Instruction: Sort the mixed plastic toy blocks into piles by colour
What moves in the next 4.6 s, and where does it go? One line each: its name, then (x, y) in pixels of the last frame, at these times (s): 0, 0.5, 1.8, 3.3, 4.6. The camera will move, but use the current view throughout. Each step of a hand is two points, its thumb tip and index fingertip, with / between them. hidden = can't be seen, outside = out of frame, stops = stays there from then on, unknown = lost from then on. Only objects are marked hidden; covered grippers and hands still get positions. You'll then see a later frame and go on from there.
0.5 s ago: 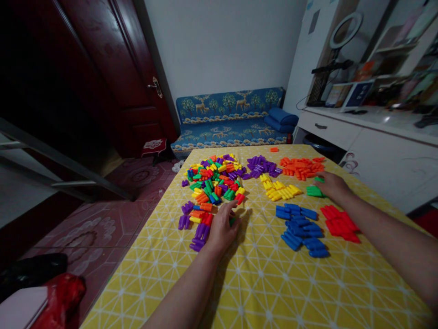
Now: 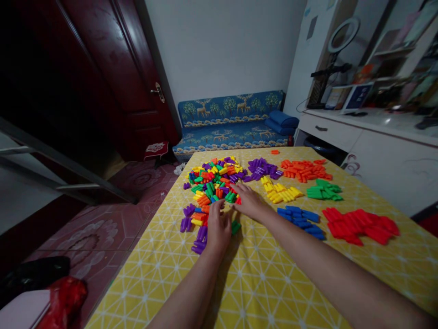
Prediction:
green toy block: (235, 228) (235, 228) (235, 228) (234, 213) (238, 213)
red toy block: (238, 200) hidden (253, 224) hidden (256, 223)
left hand: (229, 214)/(227, 202) (229, 221)/(228, 199) (231, 212)/(223, 196) (238, 213)/(236, 200) (240, 215)/(238, 203)
right hand: (233, 205)/(230, 186) (239, 219)/(232, 208) (251, 204)/(250, 196) (240, 216)/(231, 209) (275, 188)/(276, 179)

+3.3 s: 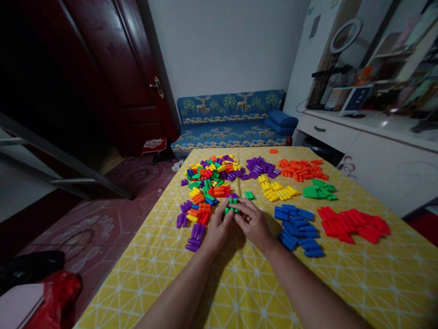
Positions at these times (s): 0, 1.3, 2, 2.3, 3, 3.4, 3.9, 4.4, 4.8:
green toy block: (231, 210) (235, 210) (291, 186) (290, 185) (311, 189) hidden hidden hidden hidden
yellow toy block: hidden (246, 210) (246, 210) (246, 210) (246, 210) (246, 210) (243, 217) (251, 205) (270, 189)
red toy block: hidden (252, 221) (252, 221) (252, 221) (252, 221) (252, 221) (247, 223) (248, 234) (248, 234)
left hand: (235, 210)/(233, 198) (237, 212)/(235, 200) (241, 217)/(238, 202) (240, 217)/(239, 203) (239, 216)/(239, 204) (237, 218)/(241, 211) (220, 216)/(219, 203) (224, 213)/(226, 204) (227, 210)/(231, 206)
right hand: (237, 214)/(228, 205) (272, 187)/(273, 177) (308, 175)/(309, 175) (297, 185)/(293, 180) (311, 192)/(305, 189) (277, 192)/(272, 187) (242, 222)/(236, 210) (246, 206)/(248, 196) (264, 190)/(266, 181)

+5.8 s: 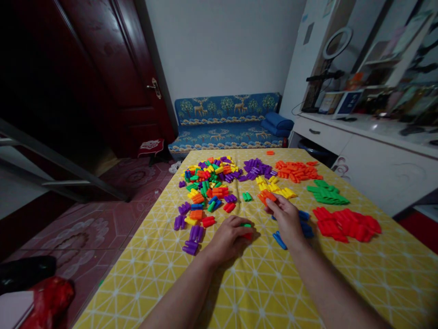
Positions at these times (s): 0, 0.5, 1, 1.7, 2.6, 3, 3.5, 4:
red toy block: (248, 236) (236, 217) (235, 217) (232, 211) (236, 224) (237, 222) (242, 218) (262, 206)
green toy block: (247, 226) (244, 222) (242, 218) (232, 240) stops
red toy block: (229, 207) (229, 207) (229, 207) (229, 207) (229, 207) (232, 205) (223, 198) (223, 200)
red toy block: (209, 221) (209, 221) (209, 221) hidden hidden hidden (220, 212) (218, 212)
orange toy block: (267, 197) (307, 175) hidden hidden hidden hidden hidden hidden
left hand: (252, 238)/(261, 232) (238, 217)/(242, 211) (235, 218)/(237, 208) (230, 213)/(230, 210) (216, 218)/(216, 218) (233, 209)/(232, 203) (216, 196)/(224, 197) (207, 196)/(220, 193)
right hand: (267, 198)/(267, 195) (305, 171)/(307, 167) (240, 223)/(237, 206) (236, 227)/(235, 227) (239, 225)/(234, 217) (237, 225)/(235, 217) (241, 221)/(240, 208) (263, 209)/(261, 195)

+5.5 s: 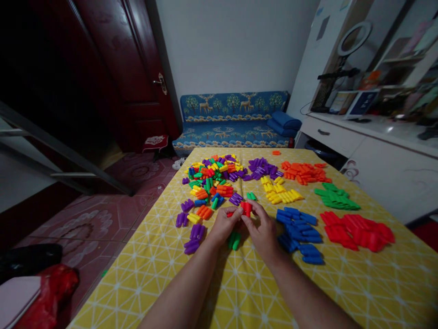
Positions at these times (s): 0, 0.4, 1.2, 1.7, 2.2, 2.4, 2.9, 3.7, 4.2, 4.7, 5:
green toy block: (252, 196) (252, 196) (252, 196) (252, 196) (252, 196) (252, 196) (252, 196) (252, 196) (274, 190) (307, 197) (307, 197)
red toy block: hidden (231, 215) (230, 213) (230, 213) (241, 218) (264, 214) (329, 218) hidden hidden hidden hidden
left hand: (244, 207)/(243, 220) (246, 208)/(245, 221) (230, 197)/(242, 205) (230, 209)/(239, 196) (252, 224)/(246, 198) (250, 218)/(246, 200) (242, 207)/(242, 201) (235, 203)/(235, 202) stops

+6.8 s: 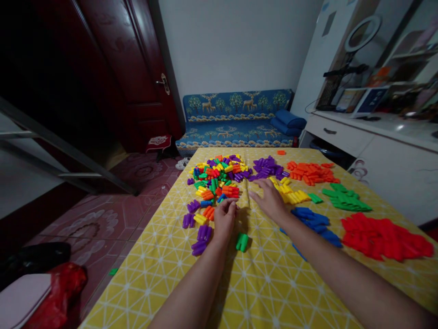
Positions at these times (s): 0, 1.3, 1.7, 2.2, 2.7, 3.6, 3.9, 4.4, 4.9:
green toy block: (242, 242) (249, 222) (250, 219) (252, 219) (250, 218) (250, 217) (252, 218) (255, 226) (254, 222)
bunch of mixed toy blocks: (227, 192) (233, 191) (239, 215) (240, 227) stops
green toy block: hidden hidden hidden hidden (195, 178) (220, 218) (222, 212) (247, 210) (253, 217)
left hand: (237, 202)/(238, 200) (242, 196)/(234, 184) (242, 219)/(238, 203) (218, 191)/(216, 188) (205, 180)/(198, 173) (216, 223)/(236, 211) (219, 218)/(229, 206) (258, 211)/(259, 214) (261, 228)/(255, 229)
right hand: (252, 190)/(252, 182) (246, 225)/(244, 215) (247, 224)/(246, 213) (249, 220)/(247, 213) (248, 220)/(246, 214) (249, 219)/(247, 212) (249, 220)/(247, 211) (265, 213)/(255, 209) (255, 219)/(255, 216)

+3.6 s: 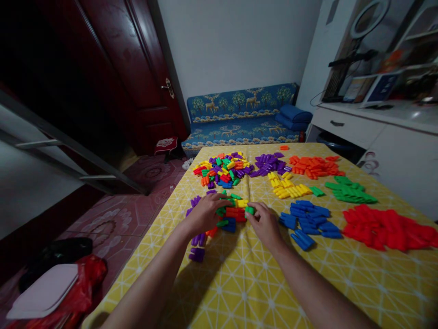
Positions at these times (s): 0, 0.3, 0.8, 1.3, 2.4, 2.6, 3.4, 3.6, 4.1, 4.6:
green toy block: (317, 191) (317, 191) (317, 191) (317, 191) (317, 191) (317, 191) (319, 190) (320, 188) (326, 190) (326, 190)
green toy block: (250, 210) (251, 211) (253, 217) (252, 214) (251, 208) (295, 181) hidden hidden hidden hidden
green toy block: (221, 211) (223, 206) (244, 202) (252, 210) (250, 205) (295, 178) hidden hidden hidden hidden
yellow toy block: (242, 204) (242, 204) (242, 204) (242, 204) (242, 204) (242, 204) (242, 204) (242, 204) (240, 203) (247, 211)
left hand: (217, 215)/(236, 205) (221, 212)/(230, 201) (254, 202)/(257, 206) (259, 219)/(254, 221) (239, 201)/(251, 197) (240, 201)/(253, 199) (248, 203)/(260, 204) (257, 210)/(261, 209) (240, 213)/(238, 197) (239, 215)/(241, 203)
right hand: (249, 212)/(247, 205) (249, 212)/(247, 205) (263, 205)/(253, 202) (253, 211)/(253, 208) (248, 217)/(244, 214) (289, 186)/(288, 183) (318, 192)/(315, 189) (314, 187)/(309, 185) (248, 215)/(238, 199) (248, 215)/(240, 204)

